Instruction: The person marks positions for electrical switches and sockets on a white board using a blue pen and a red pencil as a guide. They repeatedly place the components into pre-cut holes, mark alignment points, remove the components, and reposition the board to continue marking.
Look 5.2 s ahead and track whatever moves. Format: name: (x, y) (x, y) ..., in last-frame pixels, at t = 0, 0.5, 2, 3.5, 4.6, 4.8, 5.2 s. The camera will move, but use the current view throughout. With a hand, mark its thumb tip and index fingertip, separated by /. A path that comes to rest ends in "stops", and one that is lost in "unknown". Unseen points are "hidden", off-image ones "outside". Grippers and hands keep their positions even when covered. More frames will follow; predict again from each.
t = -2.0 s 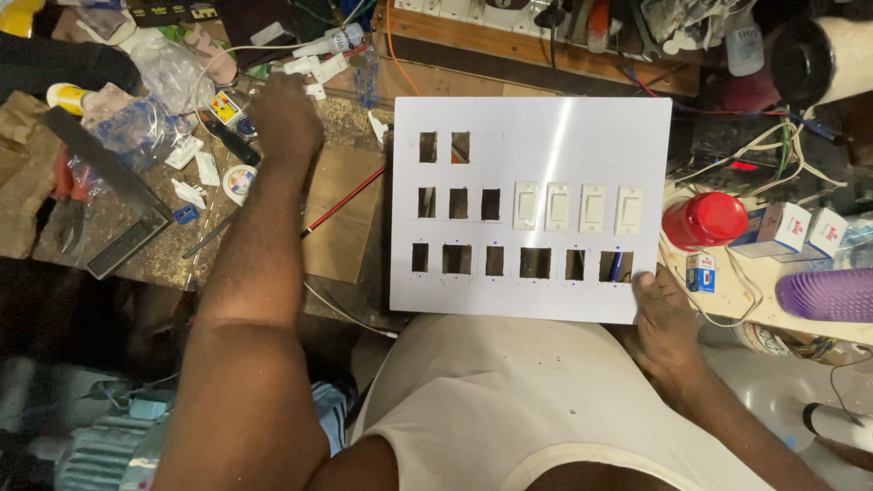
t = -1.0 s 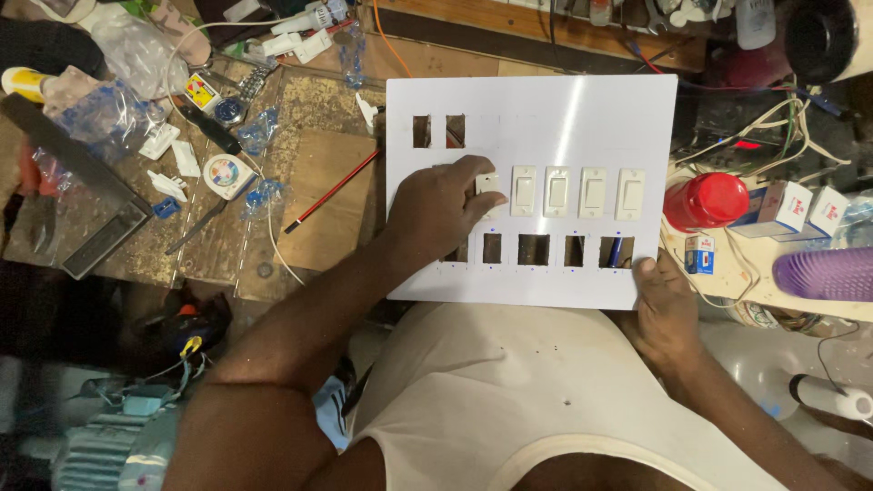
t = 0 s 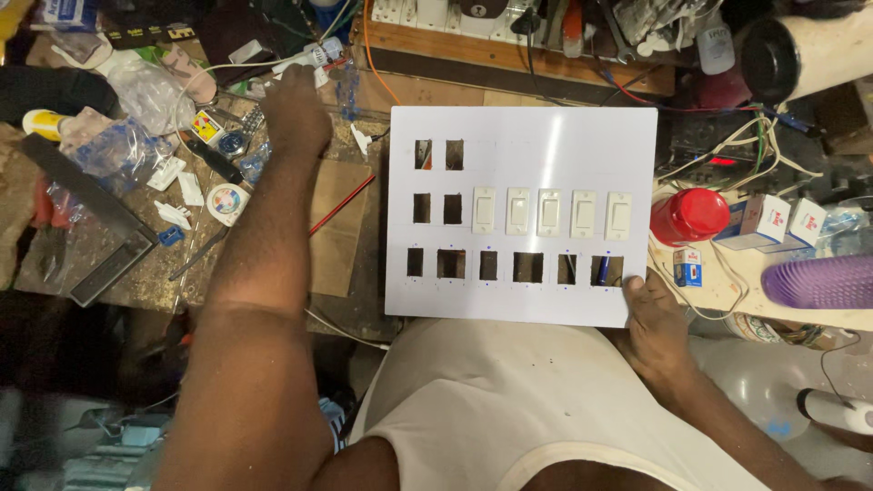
white rocker switch: (318, 76) (303, 69) (451, 211) stops
white rocker switch: hidden hidden (291, 85) (425, 208) (425, 204) (424, 206) (497, 306)
left hand: (314, 80)/(315, 53) (314, 45)/(301, 33) (295, 92)/(282, 57) (457, 215)/(429, 191) (413, 236)/(434, 224) (407, 232)/(424, 210) (390, 199)/(388, 177)

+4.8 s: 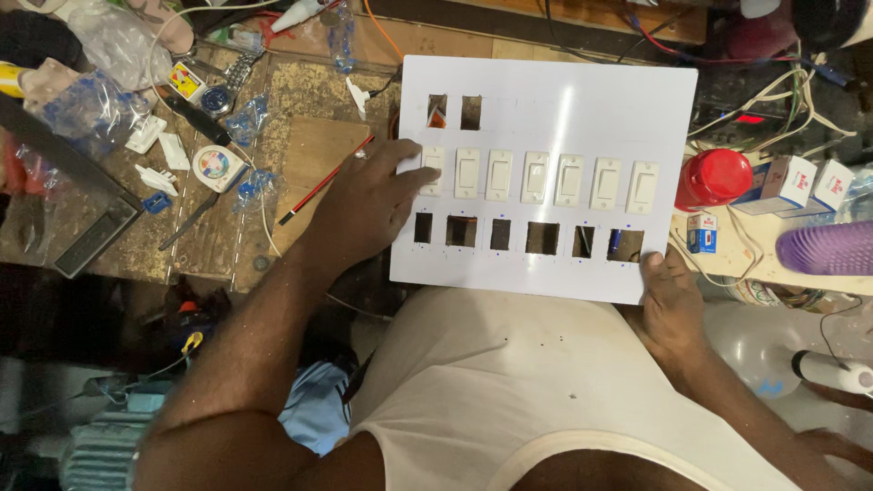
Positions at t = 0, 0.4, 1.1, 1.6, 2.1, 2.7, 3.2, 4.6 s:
white switch board with cut-outs: (539, 180) (538, 178) (513, 181) (540, 150) (533, 156) (518, 164) (513, 168) (516, 160)
white rocker switch: (432, 169) (519, 283) stops
left hand: (410, 197)/(429, 173) (391, 161)/(388, 136) (355, 120)/(377, 128) (425, 216)/(444, 216) (404, 230)/(436, 228) (412, 219)/(437, 221) (413, 226)/(434, 231) (411, 223)/(430, 226)
right hand: (656, 251)/(633, 248) (662, 246)/(631, 240) (705, 179)/(670, 177) (619, 217)/(610, 183) (654, 234)/(632, 188) (653, 242)/(642, 190) (641, 253)/(635, 191) (634, 241)/(614, 203)

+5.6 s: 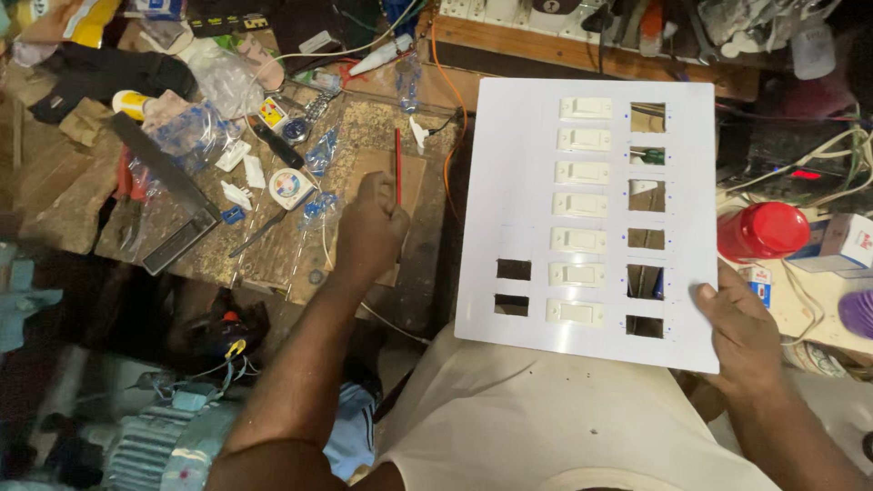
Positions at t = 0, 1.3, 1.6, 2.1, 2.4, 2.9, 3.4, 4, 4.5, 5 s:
red pencil: (398, 184) (547, 188) (548, 188) (547, 189) (544, 189) (545, 190) (544, 196) stops
left hand: (401, 208)/(398, 183) (552, 202)/(558, 172) (550, 199)/(556, 168) (529, 184)/(531, 89) (539, 178)/(538, 68) (536, 204)/(545, 92) (530, 221)/(544, 100) (537, 224)/(535, 109) stops
right hand: (700, 287)/(675, 258) (690, 293)/(667, 261) (690, 294)/(666, 263) (692, 293)/(665, 260) (691, 292)/(665, 260) (692, 293)/(666, 259) (690, 295)/(667, 267) (712, 261)/(726, 230) (606, 316)/(608, 277) (584, 318)/(586, 276)

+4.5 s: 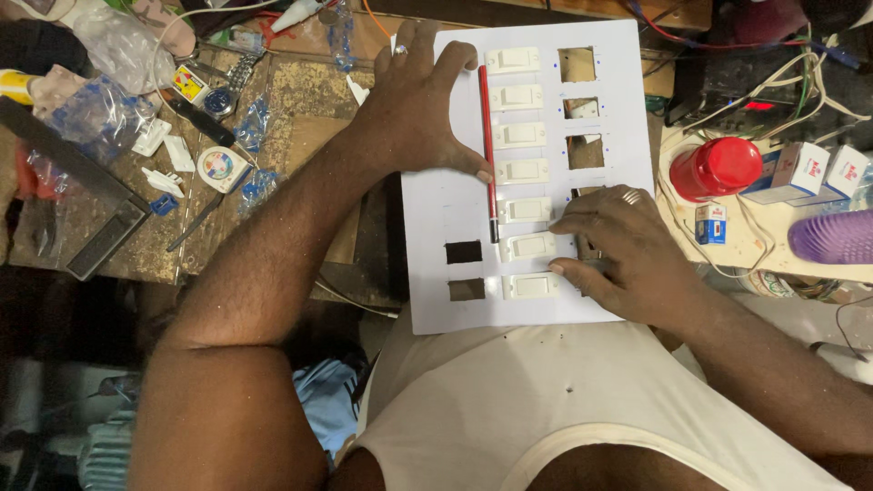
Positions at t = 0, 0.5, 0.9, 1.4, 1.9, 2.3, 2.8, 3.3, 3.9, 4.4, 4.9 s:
white switch board with cut-outs: (528, 175) (526, 175) (527, 173) (527, 173) (528, 176) (521, 178) (539, 161) (533, 146) (538, 143) (536, 154) (541, 158)
red pencil: (488, 153) (487, 151) (488, 143) (486, 142) (489, 146) (478, 147) (474, 142) (475, 126) (490, 127) stops
left hand: (485, 183)/(467, 54) (482, 179)/(465, 55) (483, 171)/(464, 49) (482, 169)/(464, 46) (483, 175)/(465, 54) (482, 175)/(461, 57) (481, 167)/(460, 43) (476, 111)/(436, 12) (405, 173)/(414, 164) (428, 190)/(448, 190) (440, 212)/(459, 199)
right hand: (556, 270)/(557, 230) (536, 274)/(535, 231) (538, 268)/(537, 227) (529, 265)/(533, 229) (527, 268)/(532, 233) (574, 229)/(585, 192) (627, 205)/(618, 183) (610, 174)/(611, 144) (622, 202)/(622, 150) (626, 210)/(612, 191) (630, 220)/(609, 201)

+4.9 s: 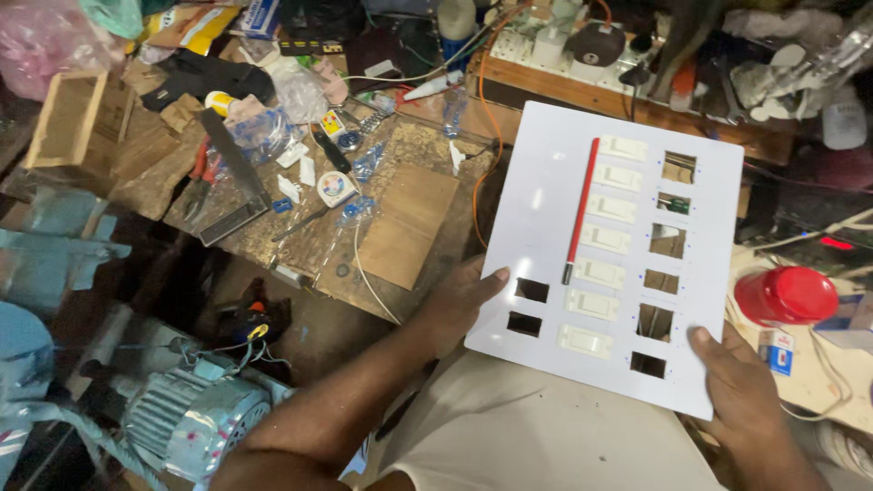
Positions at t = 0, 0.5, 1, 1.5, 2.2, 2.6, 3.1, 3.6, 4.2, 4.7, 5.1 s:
white switch board with cut-outs: (611, 248) (587, 260) (538, 275) (432, 238) (354, 240) (359, 250) (334, 247) (367, 251) (437, 244) (501, 253) (562, 277)
blue pen: hidden (709, 311) (709, 311) (711, 311) (692, 303) (687, 303) (685, 296) (668, 308) (701, 338) (784, 346) (748, 348)
blue pen cap: hidden (714, 281) (714, 281) (716, 285) (697, 278) (698, 256) (679, 277) (657, 295) (659, 305) stops
left hand: (508, 270)/(527, 264) (485, 300)/(498, 295) (439, 346)/(452, 330) (345, 318)/(366, 304) (264, 325)/(291, 313) (266, 330)/(294, 314) (249, 325)/(281, 327) (283, 324)/(304, 309) (356, 285)/(364, 277) (402, 291)/(410, 281) (448, 309)/(472, 312)
right hand: (694, 332)/(675, 309) (685, 337)/(657, 313) (684, 355)/(643, 350) (705, 327)/(692, 323) (680, 312)/(684, 285) (686, 309)/(681, 267) (681, 293)/(673, 298) (663, 306)/(672, 307) (691, 326)/(692, 329) (824, 341)/(776, 301) (720, 334)/(674, 327)

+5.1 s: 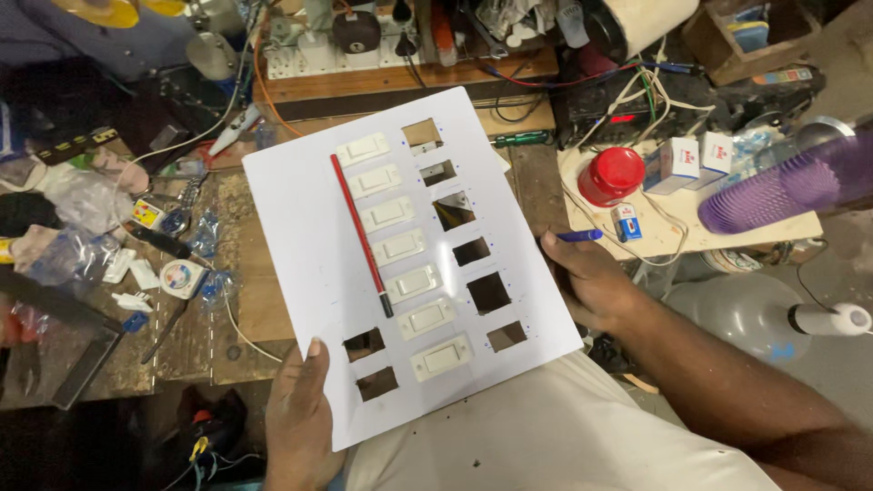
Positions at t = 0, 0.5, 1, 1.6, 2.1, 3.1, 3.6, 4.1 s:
white switch board with cut-outs: (409, 256) (415, 247) (420, 245) (438, 249) (434, 256) (429, 252) stops
red pencil: (362, 235) (362, 235) (362, 235) (362, 235) (362, 256) (360, 253) (354, 250) (354, 248)
blue pen: (576, 236) (573, 245) (587, 232) (607, 233) stops
left hand: (313, 344)/(349, 328) (319, 345)/(349, 325) (320, 342)/(349, 319) (333, 282)/(259, 170) (372, 282)/(314, 143) (382, 288)/(313, 153) (378, 282)/(303, 151) (377, 278)/(302, 150)
right hand: (548, 237)/(522, 247) (525, 247)/(506, 241) (535, 237)/(520, 230) (556, 243)/(532, 227) (564, 246)/(544, 237) (561, 244)/(543, 232) (559, 242)/(539, 229) (562, 242)/(536, 230)

